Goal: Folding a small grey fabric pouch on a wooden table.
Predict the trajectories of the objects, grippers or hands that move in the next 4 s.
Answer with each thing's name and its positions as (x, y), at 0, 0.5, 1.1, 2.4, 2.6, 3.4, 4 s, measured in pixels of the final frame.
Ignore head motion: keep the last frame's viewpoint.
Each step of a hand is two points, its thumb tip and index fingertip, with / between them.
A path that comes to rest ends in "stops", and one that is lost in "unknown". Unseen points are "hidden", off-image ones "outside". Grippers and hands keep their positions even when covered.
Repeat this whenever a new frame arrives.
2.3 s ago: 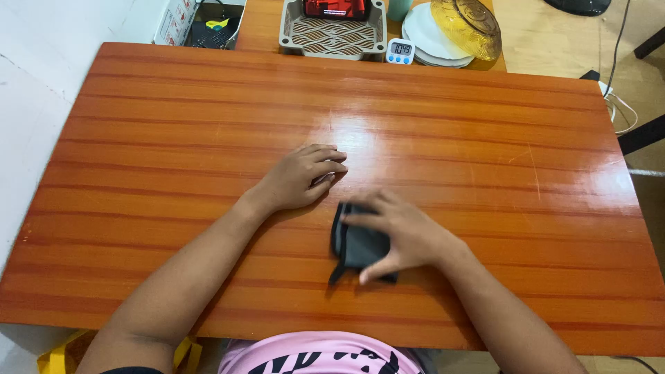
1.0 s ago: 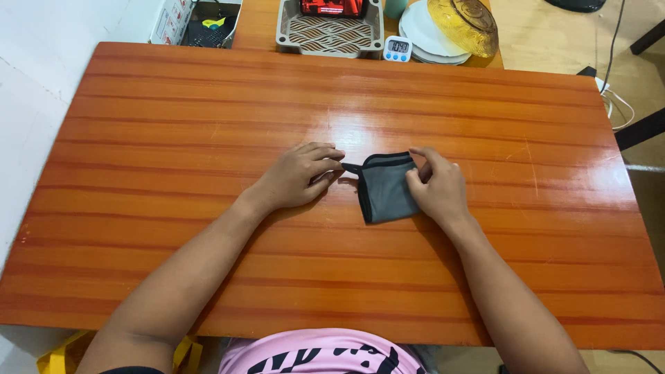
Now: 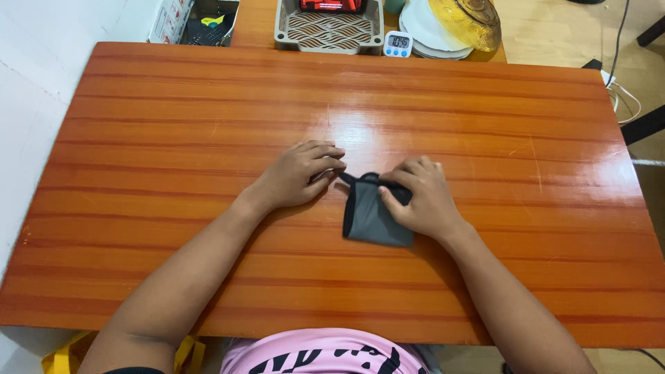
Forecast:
folded grey cloth pouch with black trim: (377, 211) (348, 281) (348, 280) (397, 178) (398, 177) (416, 169) (374, 248)
right hand: (383, 191)/(384, 180) (355, 260)/(354, 248) (359, 259)/(362, 251) (364, 209)/(357, 179) (370, 197)/(363, 171) (399, 175)/(405, 145) (365, 226)/(358, 213)

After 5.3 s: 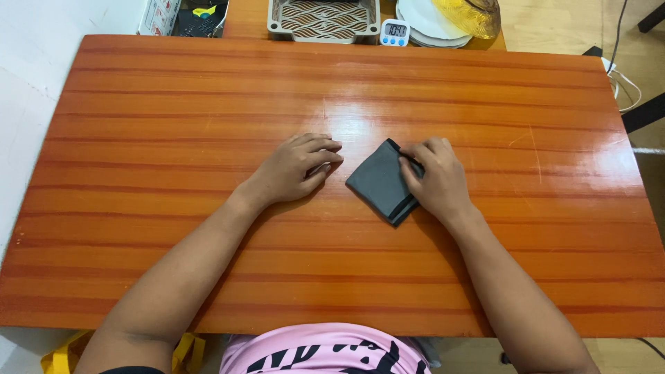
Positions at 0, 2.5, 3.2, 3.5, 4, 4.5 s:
left hand: (330, 168)/(337, 161) (348, 198)/(358, 191) (350, 201)/(359, 194) (351, 200)/(355, 194) (346, 196)/(347, 191) (346, 203)/(335, 209)
right hand: (401, 161)/(404, 152) outside (357, 174)/(367, 170) (370, 176)/(376, 176) (375, 182)/(397, 195) (372, 180)/(396, 191)

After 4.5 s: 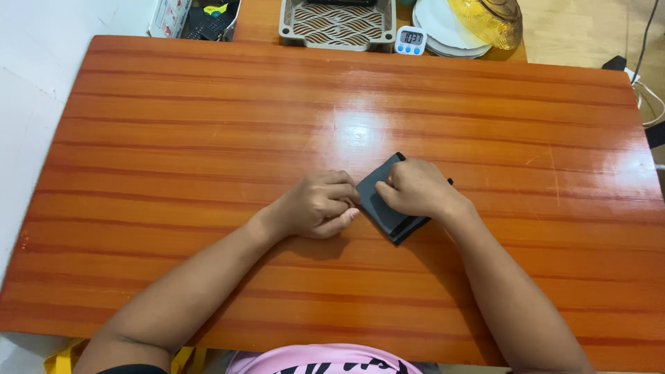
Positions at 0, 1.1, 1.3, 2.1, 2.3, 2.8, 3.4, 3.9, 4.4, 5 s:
folded grey cloth pouch with black trim: (397, 198) (394, 201) (394, 199) (404, 195) (405, 195) (403, 197) (395, 196) (395, 191) (405, 164) (410, 185)
left hand: (356, 211)/(343, 217) (329, 181)/(319, 193) (323, 166)/(314, 184) (330, 161)/(320, 179) (328, 154)/(320, 176) (328, 154)/(321, 173) (322, 148)/(313, 174) (325, 151)/(315, 174) stops
right hand: (381, 186)/(406, 198) (379, 187)/(400, 198) (376, 186)/(396, 200) (383, 171)/(398, 191) (379, 172)/(396, 187) (378, 181)/(386, 171) (382, 161)/(392, 159) (367, 196)/(364, 168) (371, 157)/(379, 125) (382, 180)/(390, 149)

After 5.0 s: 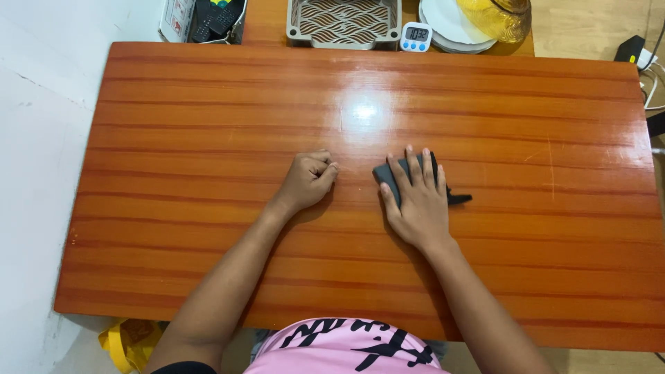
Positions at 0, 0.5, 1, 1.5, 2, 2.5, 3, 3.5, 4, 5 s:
folded grey cloth pouch with black trim: (410, 187) (417, 264) (418, 217) (420, 164) (422, 169) (421, 171) (421, 173) (442, 155) (462, 163) (488, 281)
right hand: (384, 186)/(392, 158) (389, 268)/(398, 233) (391, 219)/(399, 185) (392, 158)/(404, 127) (400, 144)/(409, 140) (395, 155)/(410, 145) (390, 164)/(396, 143) (422, 138)/(424, 128) (443, 146)/(446, 137) (456, 293)/(471, 255)

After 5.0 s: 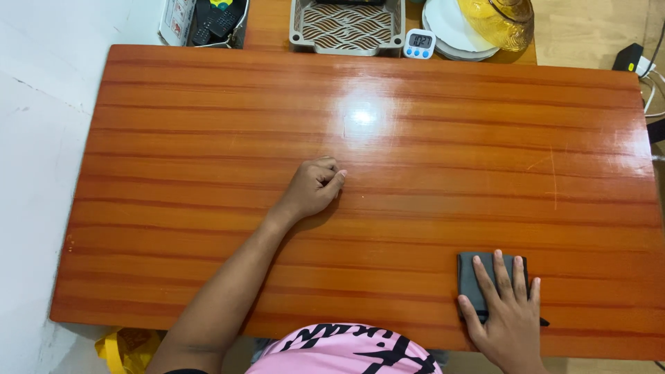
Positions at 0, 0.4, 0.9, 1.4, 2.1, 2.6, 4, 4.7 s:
folded grey cloth pouch with black trim: (492, 287) (488, 273) (469, 187) (460, 160) (461, 159) (460, 157) (457, 157) (451, 194)
right hand: (461, 298)/(476, 260) (455, 285)/(468, 246) (435, 198)/(447, 160) (426, 167)/(443, 136) (429, 167)/(445, 136) (424, 172)/(441, 138) (428, 169)/(441, 140) (426, 203)/(435, 169)

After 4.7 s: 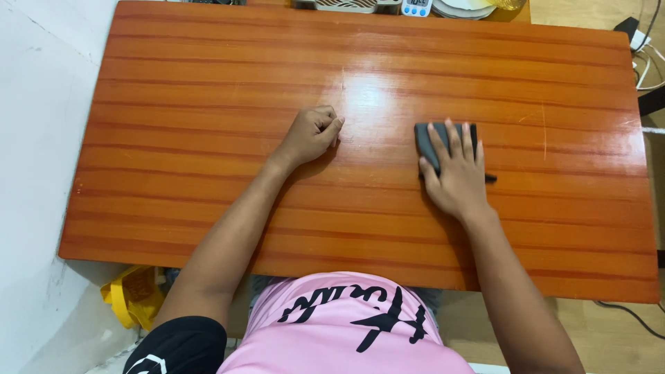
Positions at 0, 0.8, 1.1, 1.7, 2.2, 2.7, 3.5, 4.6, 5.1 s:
folded grey cloth pouch with black trim: (448, 152) (425, 152) (420, 130) (390, 213) (372, 146) (372, 123) (366, 151) (399, 137) (391, 164)
left hand: (343, 119)/(332, 138) (343, 118)/(332, 138) (343, 117)/(331, 137) (342, 117)/(333, 136) (330, 102)/(345, 109) (333, 102)/(345, 95) (327, 97)/(344, 102) stops
right hand: (423, 161)/(432, 128) (404, 158)/(406, 127) (399, 140)/(401, 109) (373, 235)/(366, 201) (344, 136)/(347, 107) (347, 110)/(352, 87) (332, 177)/(334, 135) (381, 149)/(364, 125) (377, 183)/(361, 157)

